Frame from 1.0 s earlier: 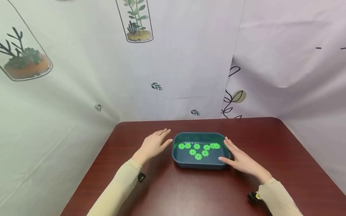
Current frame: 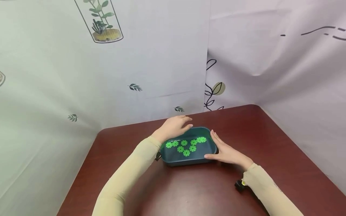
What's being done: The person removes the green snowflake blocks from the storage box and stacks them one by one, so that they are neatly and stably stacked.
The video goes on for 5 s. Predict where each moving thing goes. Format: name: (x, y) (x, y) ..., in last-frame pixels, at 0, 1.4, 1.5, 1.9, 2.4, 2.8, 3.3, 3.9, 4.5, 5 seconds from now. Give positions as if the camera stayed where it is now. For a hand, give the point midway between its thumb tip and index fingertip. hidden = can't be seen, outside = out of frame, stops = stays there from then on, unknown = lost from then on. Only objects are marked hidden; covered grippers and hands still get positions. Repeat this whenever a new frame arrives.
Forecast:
green snowflake block: (203, 140) (203, 140) (203, 140) (204, 145) (204, 146) (205, 145) (201, 143) (183, 130) (151, 130) (144, 136)
left hand: (191, 124) (203, 145) (203, 146) (204, 148) (204, 149) (204, 148) (201, 142) (183, 128) (149, 129) (139, 136)

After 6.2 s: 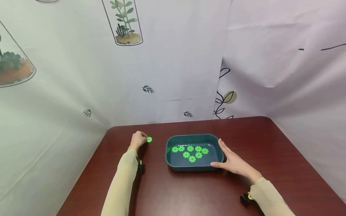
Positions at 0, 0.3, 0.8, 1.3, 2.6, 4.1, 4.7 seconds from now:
left hand: (143, 139) (142, 139) (143, 138) (149, 131) (211, 141) (210, 154) (207, 157)

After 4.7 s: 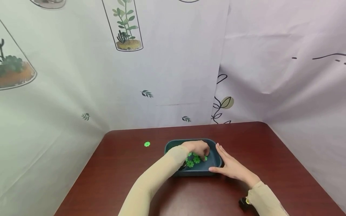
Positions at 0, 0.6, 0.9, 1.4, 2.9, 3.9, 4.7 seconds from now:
green snowflake block: (205, 158) (202, 154) (201, 152) (191, 137) (149, 138) (145, 141) (146, 141)
left hand: (205, 161) (202, 159) (202, 155) (193, 137) (145, 136) (141, 139) (141, 140)

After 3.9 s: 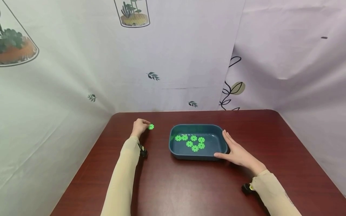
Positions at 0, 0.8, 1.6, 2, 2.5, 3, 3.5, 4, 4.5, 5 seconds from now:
left hand: (146, 125) (146, 126) (146, 126) (147, 120) (170, 109) (203, 114) (212, 142) (209, 148) (205, 148) (200, 150)

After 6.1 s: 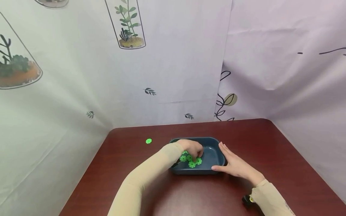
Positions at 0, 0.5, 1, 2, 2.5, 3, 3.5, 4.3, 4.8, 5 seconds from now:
green snowflake block: (198, 161) (198, 161) (197, 163) (199, 154) (194, 136) (168, 128) (150, 134) (149, 139) stops
left hand: (196, 163) (195, 163) (195, 165) (198, 152) (192, 134) (164, 126) (144, 134) (143, 139) (143, 139) (146, 140)

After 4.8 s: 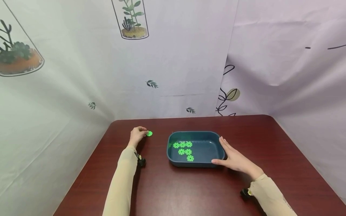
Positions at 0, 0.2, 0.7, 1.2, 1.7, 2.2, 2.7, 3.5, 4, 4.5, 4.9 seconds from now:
left hand: (144, 132) (147, 133) (147, 134) (148, 134) (148, 134) (147, 134) (147, 134) (147, 136) (147, 133) (162, 124) (179, 133)

